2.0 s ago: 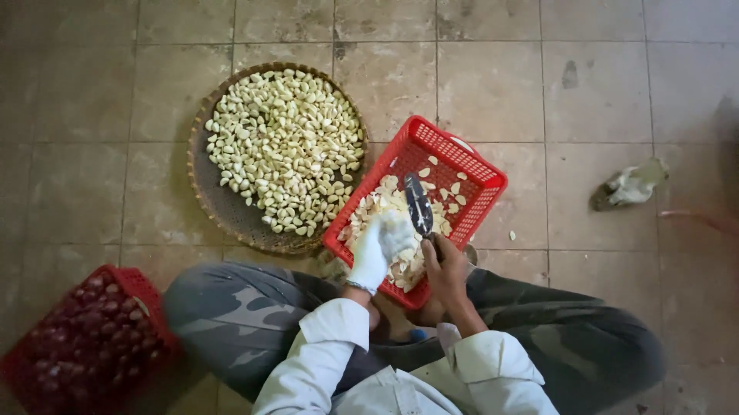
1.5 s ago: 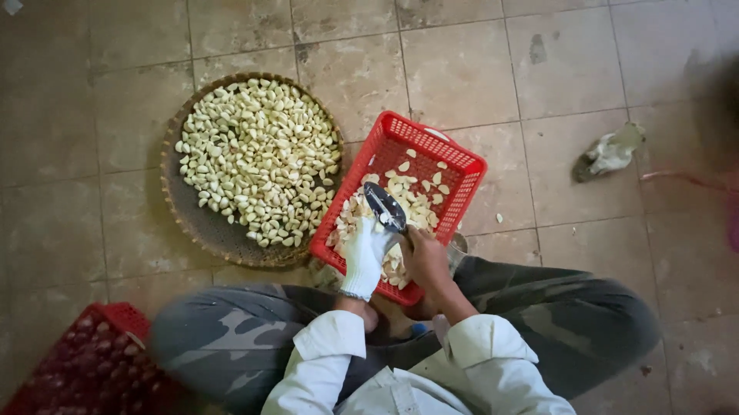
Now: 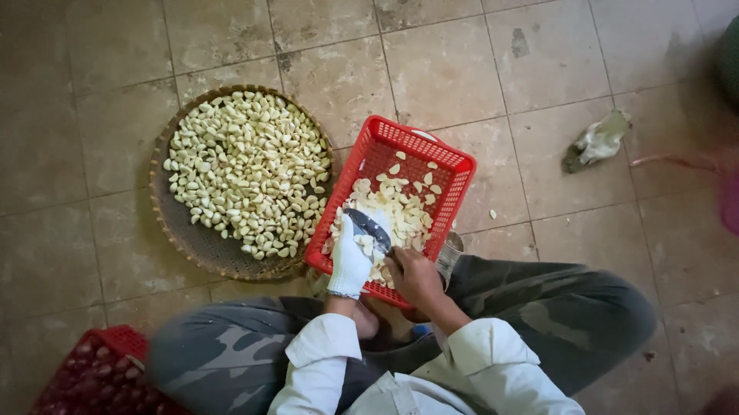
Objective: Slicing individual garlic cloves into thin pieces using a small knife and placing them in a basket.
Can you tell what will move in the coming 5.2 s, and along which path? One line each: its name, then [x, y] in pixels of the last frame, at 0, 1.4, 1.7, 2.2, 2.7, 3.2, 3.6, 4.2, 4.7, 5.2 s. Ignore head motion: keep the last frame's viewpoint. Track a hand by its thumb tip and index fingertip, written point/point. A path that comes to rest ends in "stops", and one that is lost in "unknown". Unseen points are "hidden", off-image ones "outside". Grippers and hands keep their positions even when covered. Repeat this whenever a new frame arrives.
small dark-bladed slicing knife: [371, 232] [387, 221] [387, 221] [408, 203] [405, 202] [370, 225] [368, 220] [362, 245] [370, 218] [369, 222]
peeled garlic clove: hidden hidden hidden hidden [287, 204] [370, 245] [373, 244] [354, 248] [365, 233] [365, 230]
left hand: [350, 229]/[355, 224] [321, 212]/[321, 215] [313, 212]/[314, 211] [313, 225]/[308, 220] [294, 212]/[291, 208] [379, 248]/[373, 238] [377, 256]/[379, 241] [326, 225]/[346, 223] [360, 228]/[365, 223] [347, 225]/[351, 215]
right hand: [385, 260]/[390, 251] [399, 250]/[409, 233] [398, 252]/[410, 235] [414, 237]/[424, 223] [407, 239]/[419, 227] [374, 263]/[382, 248] [376, 259]/[382, 238] [380, 267]/[384, 250] [383, 245]/[388, 233] [383, 247]/[388, 236]

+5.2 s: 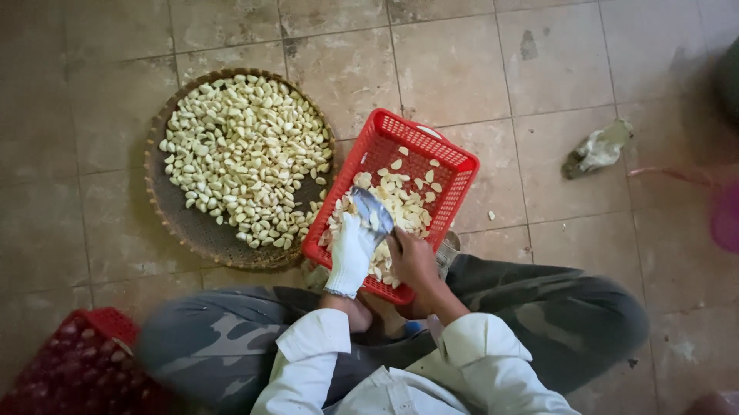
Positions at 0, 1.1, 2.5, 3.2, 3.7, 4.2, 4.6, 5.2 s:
small dark-bladed slicing knife: [374, 214] [375, 219] [381, 213] [387, 209] [397, 196] [378, 199] [358, 236] [367, 222]
peeled garlic clove: hidden hidden hidden hidden [380, 236] [379, 233] [349, 238] [361, 224]
left hand: [352, 216]/[356, 206] [364, 227]/[366, 213] [287, 226]/[289, 228] [288, 219]/[288, 223] [377, 244]/[383, 226] [374, 231]/[375, 224] [320, 211]/[344, 211] [338, 209]/[351, 206]
right hand: [386, 241]/[392, 230] [391, 247]/[396, 234] [394, 242]/[403, 226] [392, 241]/[406, 225] [396, 231]/[396, 231] [380, 241]/[392, 236] [375, 265]/[381, 246] [382, 250]/[388, 235]

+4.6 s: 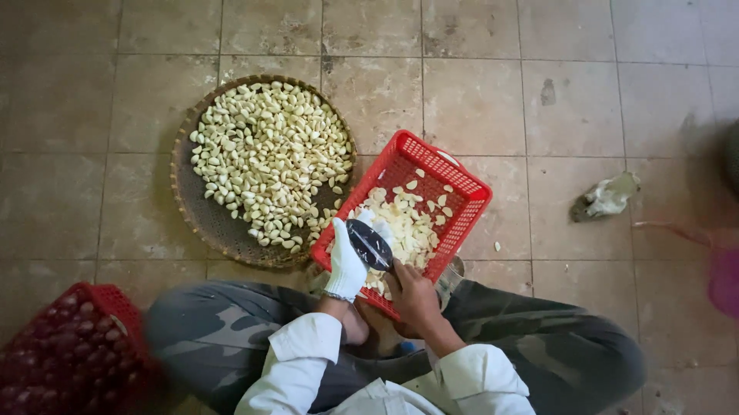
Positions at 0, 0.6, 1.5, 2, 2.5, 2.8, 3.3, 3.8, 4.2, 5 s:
small dark-bladed slicing knife: [372, 247] [381, 235] [390, 226] [390, 224] [387, 235] [398, 220] [394, 222] [399, 222] stops
peeled garlic clove: [363, 248] [375, 236] [385, 235] [384, 236] [381, 242] [390, 231] [392, 232] hidden hidden hidden
left hand: [338, 219]/[360, 221] [355, 218]/[366, 217] [373, 237]/[371, 211] [363, 221]/[377, 218] [359, 214]/[374, 210] [368, 218]/[387, 220] [397, 237]/[394, 242] [320, 220]/[320, 223] [298, 243]/[290, 248] [307, 235]/[301, 232]
right hand: [385, 277]/[393, 259] [393, 263]/[399, 249] [398, 256]/[406, 246] [400, 252]/[406, 243] [396, 266]/[404, 253] [402, 250]/[412, 239] [405, 254]/[415, 236] [407, 257]/[418, 240] stops

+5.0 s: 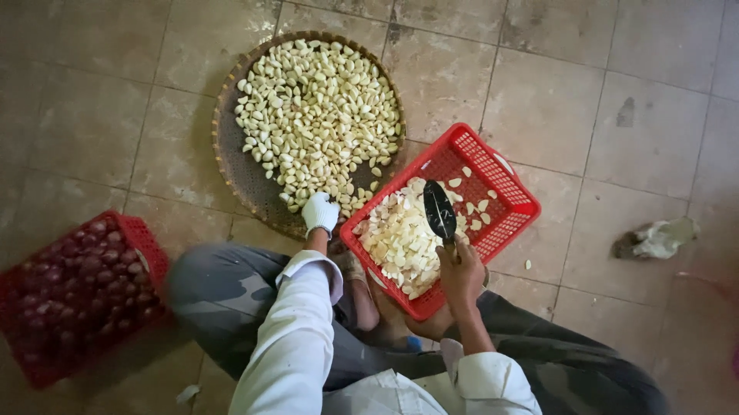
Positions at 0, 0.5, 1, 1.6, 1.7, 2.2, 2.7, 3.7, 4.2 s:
small dark-bladed slicing knife: [440, 214] [451, 209] [455, 210] [435, 217] [410, 231] [409, 232] [427, 208] [441, 210] [450, 213]
peeled garlic clove: hidden [337, 176] [436, 238] [409, 220] [400, 229] [401, 236] [419, 218] [434, 220] hidden
left hand: [335, 202]/[330, 197] [345, 179]/[343, 170] [430, 240]/[429, 231] [387, 207]/[404, 203] [381, 199]/[399, 196] [393, 199]/[399, 200] [395, 205]/[407, 202] [395, 197]/[419, 198] [448, 248]/[451, 231]
right hand: [435, 248]/[453, 236] [432, 245]/[448, 240] [435, 246]/[443, 240] [434, 251]/[445, 241] [424, 260]/[429, 249] [420, 259]/[427, 247] [431, 243]/[437, 236] [444, 243]/[453, 233] [450, 247]/[466, 234]

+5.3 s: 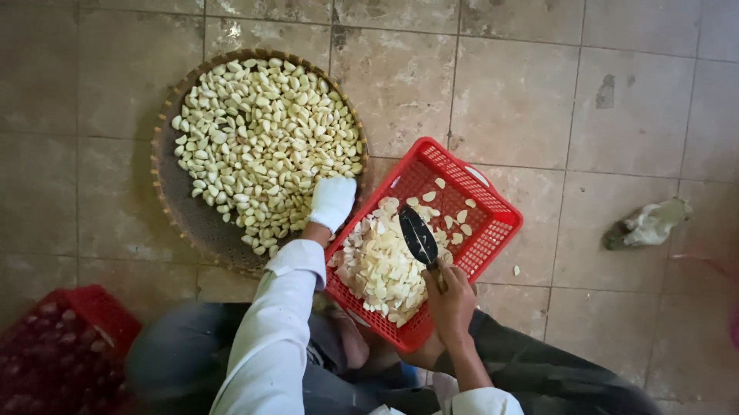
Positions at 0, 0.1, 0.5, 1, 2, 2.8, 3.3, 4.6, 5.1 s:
small dark-bladed slicing knife: [419, 239] [419, 237] [418, 231] [393, 242] [390, 263] [393, 242] [391, 250] [400, 239] [401, 240]
peeled garlic clove: hidden [341, 181] [383, 253] [396, 269] [380, 266] [392, 257] [389, 265] [393, 250] hidden
left hand: [347, 186]/[346, 191] [347, 183]/[344, 187] [378, 237]/[384, 235] [402, 274]/[400, 266] [369, 242]/[367, 251] [390, 250]/[391, 247] [381, 252]/[387, 249] [373, 237]/[387, 235] [400, 237]/[398, 235]
right hand: [422, 273]/[434, 261] [422, 272]/[433, 265] [402, 276]/[425, 252] [402, 283]/[413, 261] [401, 296]/[411, 276] [401, 277]/[410, 262] [398, 285]/[408, 271] [409, 274]/[418, 261] [408, 276]/[421, 259]

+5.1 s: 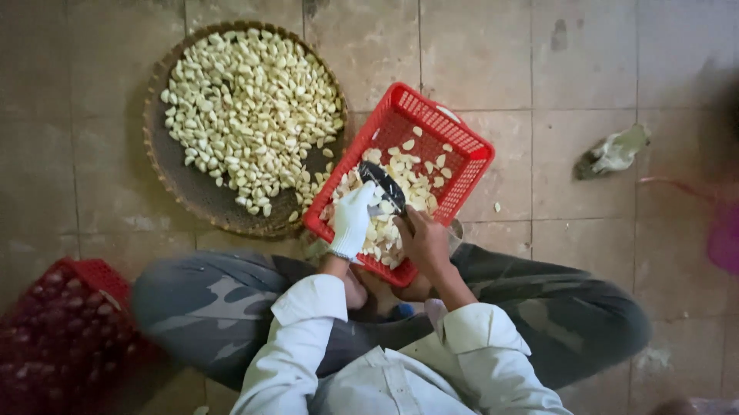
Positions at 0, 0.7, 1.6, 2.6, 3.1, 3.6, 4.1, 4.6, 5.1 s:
small dark-bladed slicing knife: [383, 188] [387, 194] [403, 179] [438, 172] [446, 175] [416, 185] [382, 223] [405, 198] [414, 177]
red plastic basket of garlic slices: [400, 183] [400, 183] [397, 174] [426, 109] [426, 109] [421, 130] [414, 170] [410, 176] [402, 177]
peeled garlic clove: hidden hidden hidden hidden hidden hidden hidden [302, 169] [383, 218]
left hand: [382, 184]/[381, 186] [384, 209]/[380, 213] [369, 243]/[361, 250] [383, 274]/[382, 274] [388, 216]/[386, 210] [323, 175]/[322, 170] [318, 189]/[320, 192] [307, 173]/[307, 172] [387, 222]/[386, 208]
right hand: [393, 221]/[404, 205] [402, 225]/[409, 207] [410, 217]/[423, 200] [434, 211]/[449, 195] [432, 210]/[440, 210] [403, 216]/[409, 216] [383, 260]/[391, 254] [396, 236]/[408, 238] [390, 219]/[399, 213]

